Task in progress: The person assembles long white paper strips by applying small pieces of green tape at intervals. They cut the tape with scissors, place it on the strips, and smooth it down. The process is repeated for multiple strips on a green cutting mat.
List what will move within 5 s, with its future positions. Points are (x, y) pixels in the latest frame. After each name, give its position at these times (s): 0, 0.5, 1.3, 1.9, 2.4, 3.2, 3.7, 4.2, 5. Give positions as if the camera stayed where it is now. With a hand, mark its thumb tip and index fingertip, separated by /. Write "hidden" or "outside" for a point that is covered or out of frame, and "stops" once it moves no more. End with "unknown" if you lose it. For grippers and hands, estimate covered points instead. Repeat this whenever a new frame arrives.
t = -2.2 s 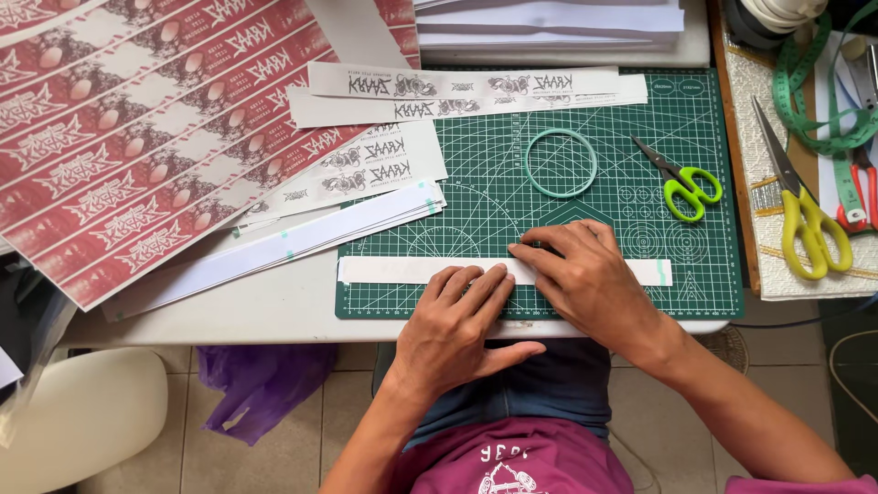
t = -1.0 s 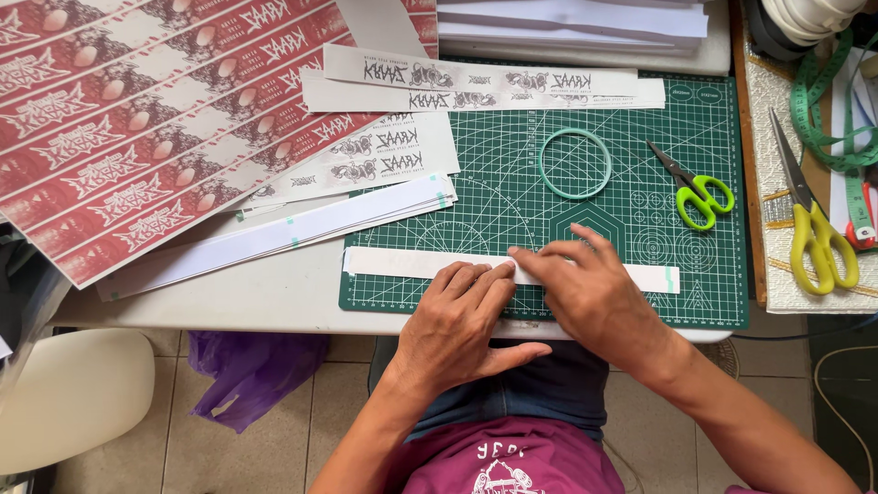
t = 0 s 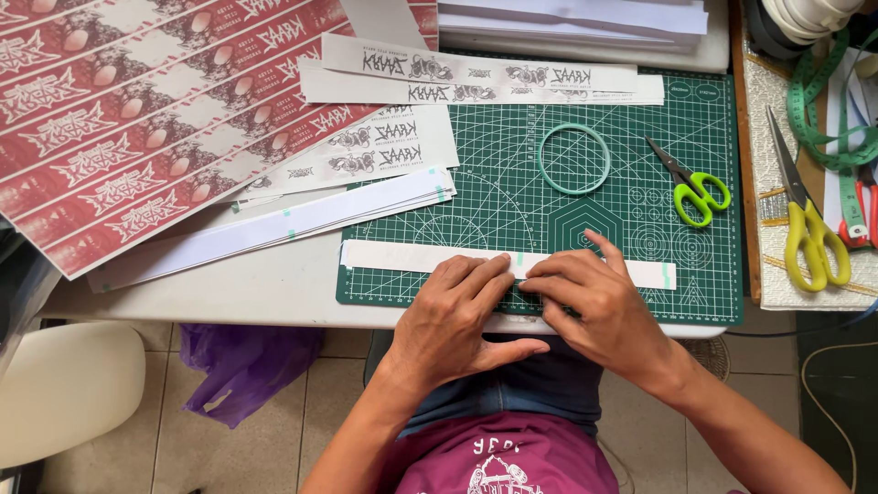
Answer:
left hand: (543, 349)/(504, 276) (560, 354)/(519, 278) (560, 353)/(520, 280) (552, 361)/(517, 281) (547, 335)/(517, 267) (404, 323)/(351, 251) (424, 340)/(387, 255) (431, 334)/(390, 254) (433, 333)/(392, 253)
right hand: (544, 303)/(528, 287) (537, 289)/(539, 280) (540, 276)/(545, 262) (551, 304)/(535, 273) (556, 292)/(535, 261) (458, 292)/(443, 255) (422, 257)/(404, 231) (425, 249)/(400, 226) (423, 253)/(395, 218)

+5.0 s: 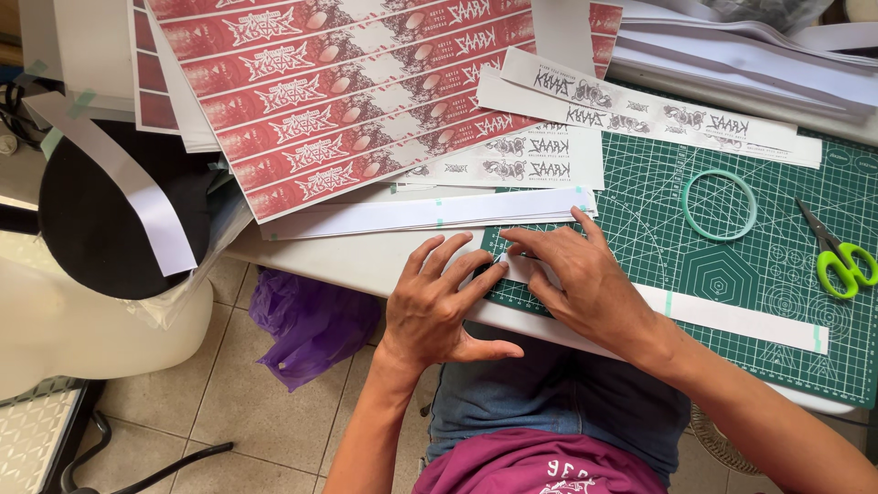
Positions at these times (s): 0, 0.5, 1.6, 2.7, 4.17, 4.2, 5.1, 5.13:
left hand: (527, 355)/(498, 267) (518, 366)/(487, 270) (513, 370)/(495, 264) (512, 377)/(491, 276) (510, 377)/(493, 282) (510, 378)/(493, 282) (495, 373)/(481, 277) (494, 371)/(480, 277)
right hand: (527, 273)/(509, 233) (526, 290)/(496, 253) (527, 328)/(504, 288) (508, 285)/(510, 276) (532, 312)/(506, 273) (533, 316)/(505, 274) (515, 318)/(496, 274) (512, 319)/(494, 275)

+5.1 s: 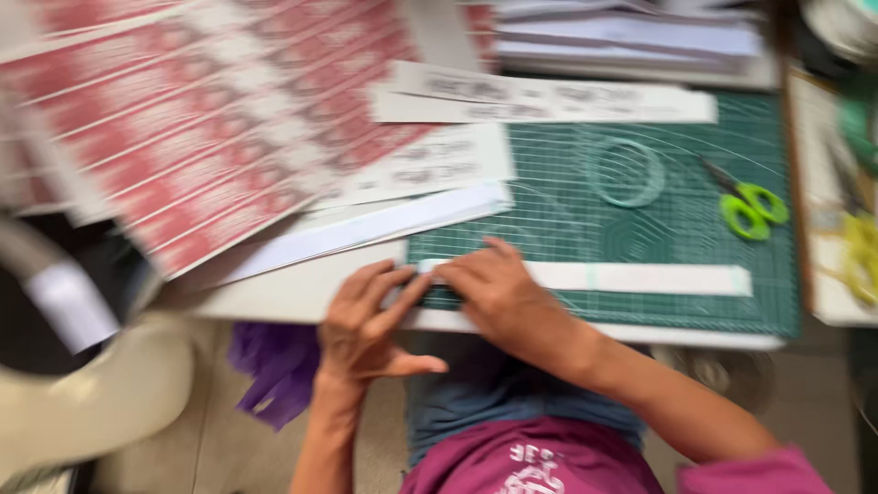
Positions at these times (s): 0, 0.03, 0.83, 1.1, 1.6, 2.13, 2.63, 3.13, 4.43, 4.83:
white paper strip with green tape: (586, 277) (586, 277) (586, 277) (586, 277) (590, 274) (578, 279) (585, 291) (598, 286) (380, 244) (352, 218)
left hand: (453, 364)/(425, 274) (452, 362)/(423, 275) (409, 348)/(403, 276) (390, 334)/(396, 275) (402, 315)/(397, 265) (489, 308)/(478, 261) (559, 321)/(544, 279) (527, 282)/(528, 270) (229, 291)/(206, 271) (202, 267)/(183, 263)
right hand: (467, 307)/(438, 269) (464, 309)/(436, 270) (567, 341)/(575, 287) (677, 328)/(687, 287) (729, 309)/(723, 273) (687, 332)/(702, 293) (744, 353)/(746, 336) unknown

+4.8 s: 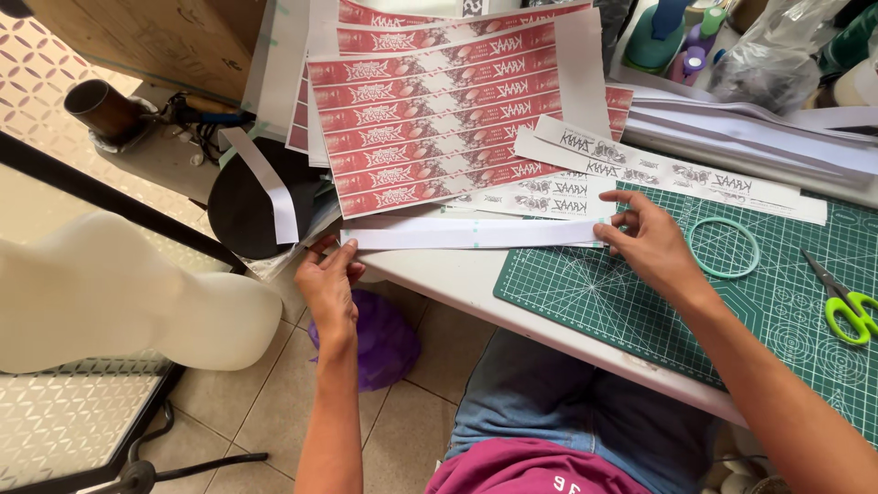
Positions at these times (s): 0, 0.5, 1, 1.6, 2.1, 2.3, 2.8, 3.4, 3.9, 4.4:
white paper strip with black printed logos: (656, 163) (656, 163) (656, 163) (656, 163) (657, 166) (651, 165) (629, 326) (645, 345) (655, 332) (668, 327)
left hand: (352, 239)/(337, 233) (335, 231)/(328, 226) (380, 257)/(375, 244) (565, 265)/(566, 237) (556, 256)/(559, 230) (557, 250)/(556, 224) (578, 331)/(586, 310) (576, 381)/(574, 338) (588, 385)/(579, 323) (592, 379)/(585, 317)
right hand: (597, 230)/(601, 201) (588, 223)/(598, 195) (584, 227)/(599, 203) (709, 196)/(715, 167) (714, 184)/(717, 174) (723, 183)/(725, 184) (742, 394)/(720, 373) (799, 425)/(807, 407) (770, 426)/(780, 405) (834, 305)/(839, 292)

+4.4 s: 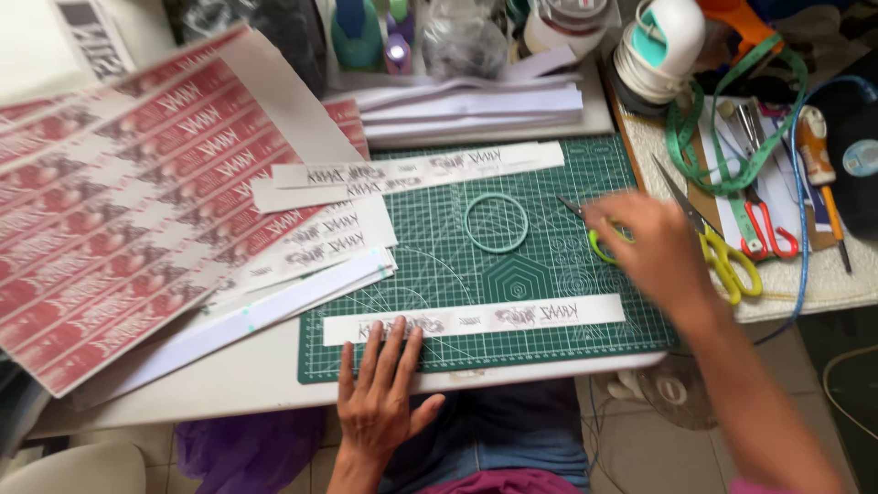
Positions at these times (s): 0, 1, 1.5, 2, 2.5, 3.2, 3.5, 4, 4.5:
plain white ribbon strip: hidden (475, 179) (612, 410) (493, 357) (506, 347) (497, 339) (492, 340) (480, 338) (472, 341)
left hand: (445, 390)/(416, 331) (484, 330)/(461, 295) (434, 483)/(448, 453) (334, 381)/(345, 374) (325, 358)/(326, 352) (320, 340)/(317, 329) (321, 345)/(317, 334) (321, 347)/(315, 337) (317, 352)/(309, 342)
right hand: (593, 223)/(593, 210) (576, 235)/(581, 221) (720, 368)/(726, 361) (657, 337)/(649, 329) (652, 320)/(654, 329) (650, 327)/(655, 328) (646, 329)/(651, 326) (631, 325)/(639, 319) (624, 323)/(634, 315)

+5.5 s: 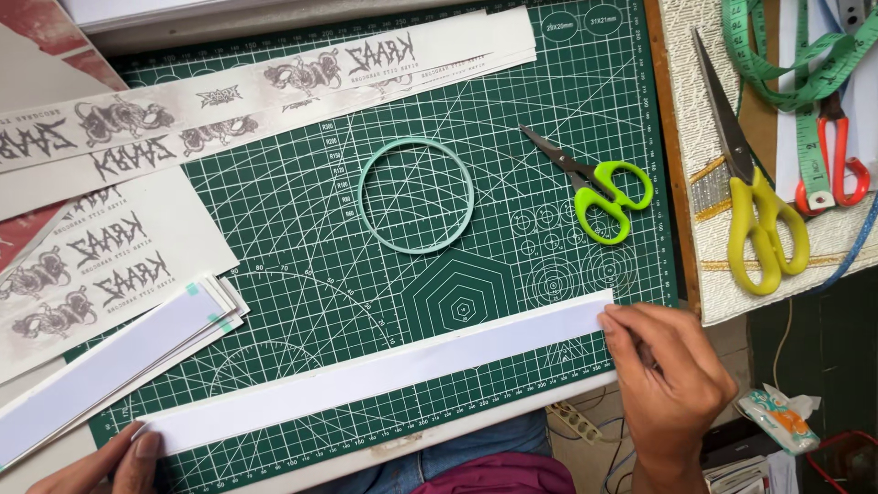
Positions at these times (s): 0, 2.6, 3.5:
plain white ribbon strip: (394, 372) (401, 357) (445, 345)
left hand: (149, 421)/(134, 424) (191, 417)/(171, 397) (175, 433)/(158, 429)

